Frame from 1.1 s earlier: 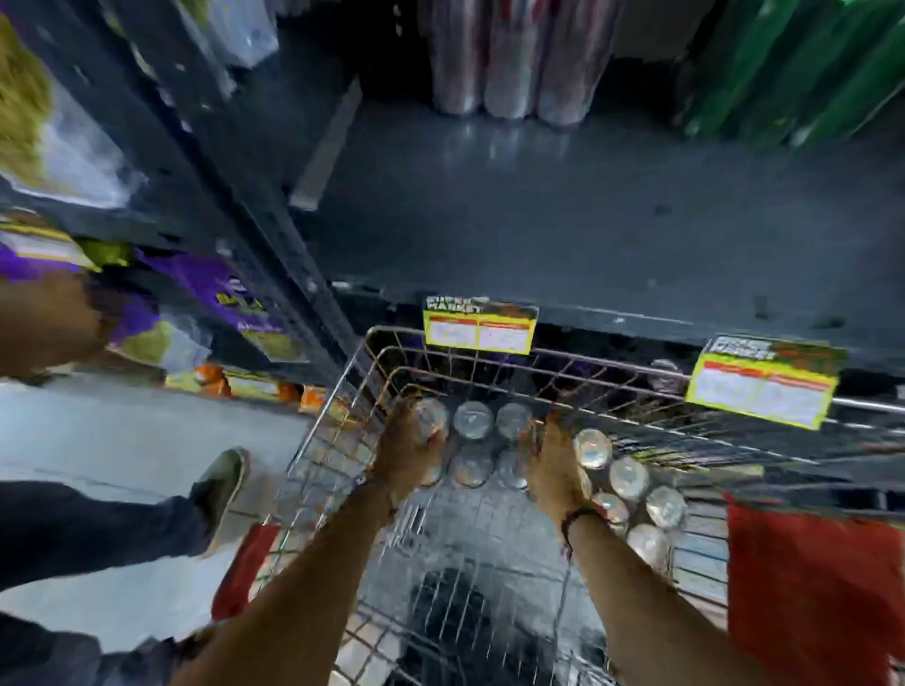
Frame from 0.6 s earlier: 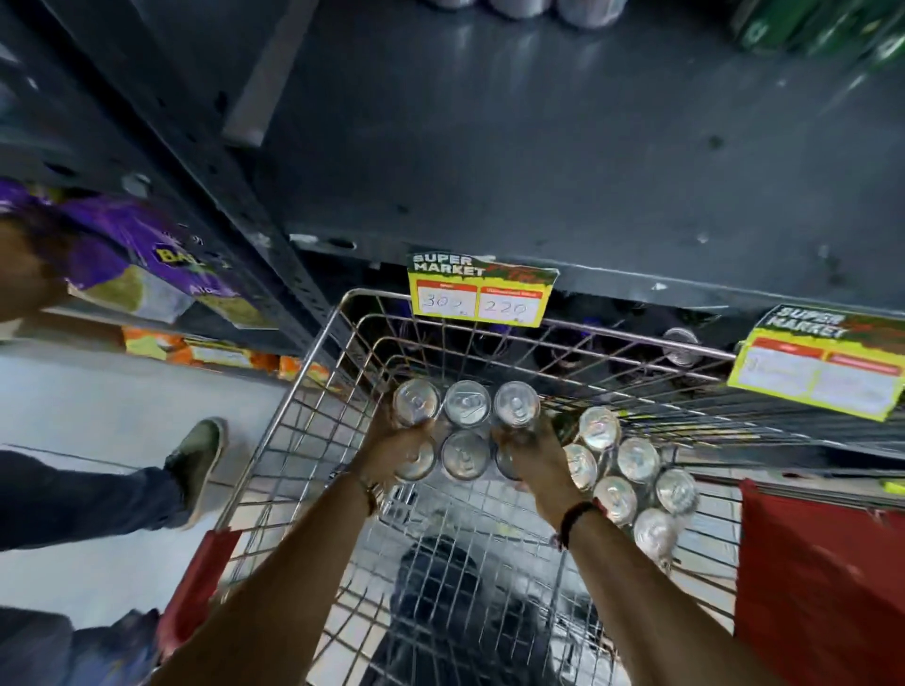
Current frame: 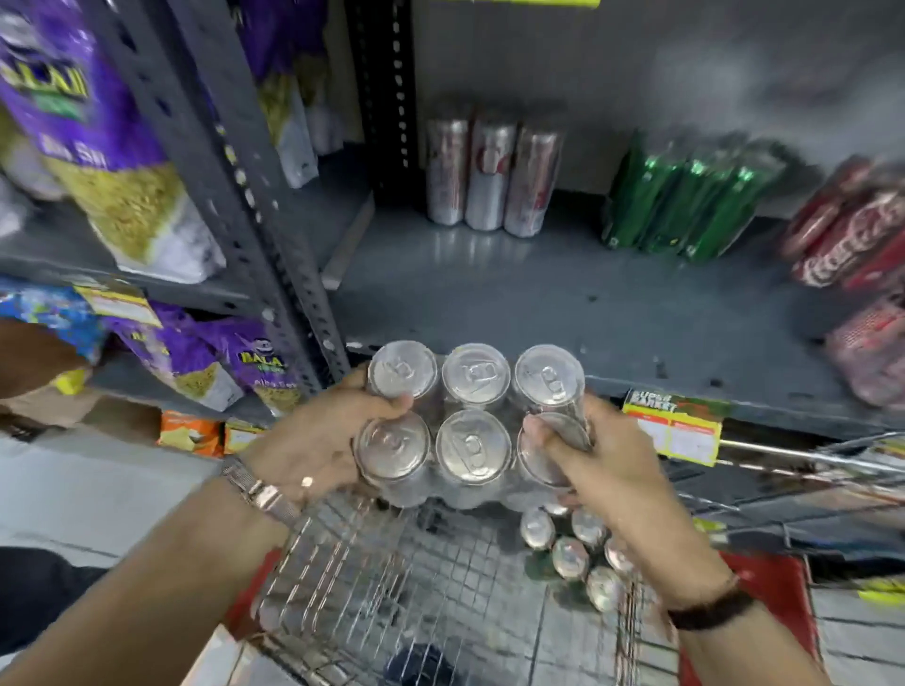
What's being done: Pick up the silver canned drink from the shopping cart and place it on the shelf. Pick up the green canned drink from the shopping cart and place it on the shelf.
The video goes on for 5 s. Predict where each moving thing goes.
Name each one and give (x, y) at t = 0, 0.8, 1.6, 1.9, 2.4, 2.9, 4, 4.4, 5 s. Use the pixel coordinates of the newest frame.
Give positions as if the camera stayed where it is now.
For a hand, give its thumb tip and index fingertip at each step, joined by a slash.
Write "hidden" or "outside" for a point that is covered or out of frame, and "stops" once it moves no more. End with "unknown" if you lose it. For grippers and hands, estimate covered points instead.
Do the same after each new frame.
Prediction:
six-pack of silver cans: (474, 421) (463, 254) (425, 246) stops
six-pack of green cans: (577, 554) (577, 554) (579, 537) (578, 540) (679, 498) (746, 271) (707, 292) (704, 294) (708, 299)
left hand: (413, 406)/(423, 385) (419, 187)/(424, 198) (560, 514)/(529, 467) (561, 523)/(544, 492) (623, 493)/(639, 470) (682, 250)/(681, 243) (649, 361)/(614, 315) (642, 362)/(609, 327) (642, 366)/(611, 326)
right hand: (518, 420)/(538, 410) (500, 185)/(513, 194) (598, 556)/(626, 553) (595, 552)/(619, 546) (720, 502)/(742, 491) (805, 237)/(810, 233) (714, 365)/(751, 334) (708, 371)/(751, 348) (711, 377)/(756, 350)

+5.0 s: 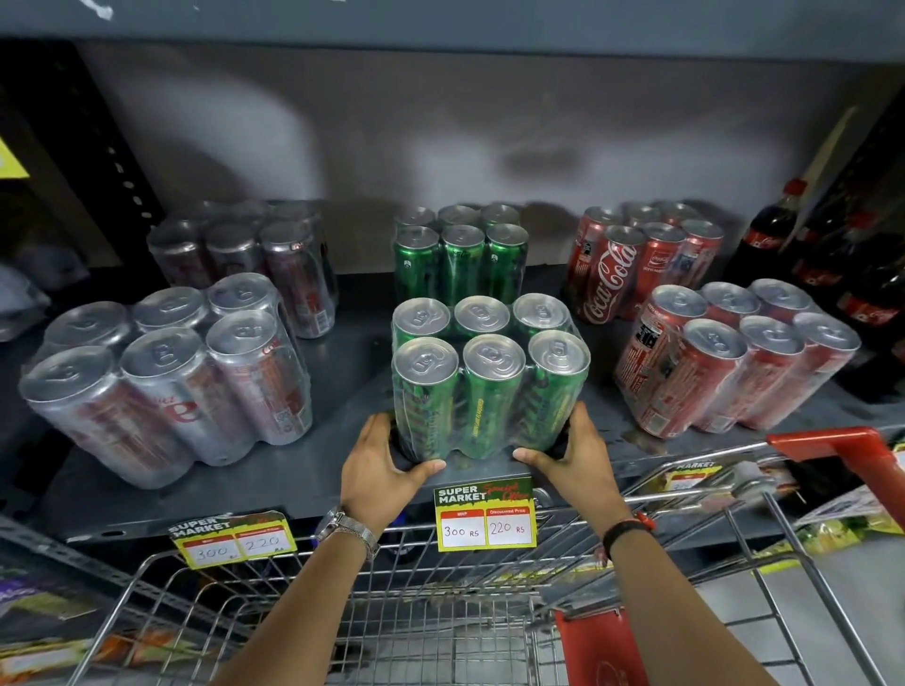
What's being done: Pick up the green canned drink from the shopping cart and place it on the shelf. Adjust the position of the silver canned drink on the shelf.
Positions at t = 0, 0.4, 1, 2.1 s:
six-pack of silver cans: (175, 378) (175, 378) (193, 377) (204, 395)
left hand: (442, 462)/(405, 425) (444, 467)/(405, 412) (185, 481)/(124, 435) (177, 493)/(137, 446)
right hand: (510, 454)/(544, 413) (507, 455)/(554, 399) (245, 453)/(308, 370) (252, 479)/(295, 427)

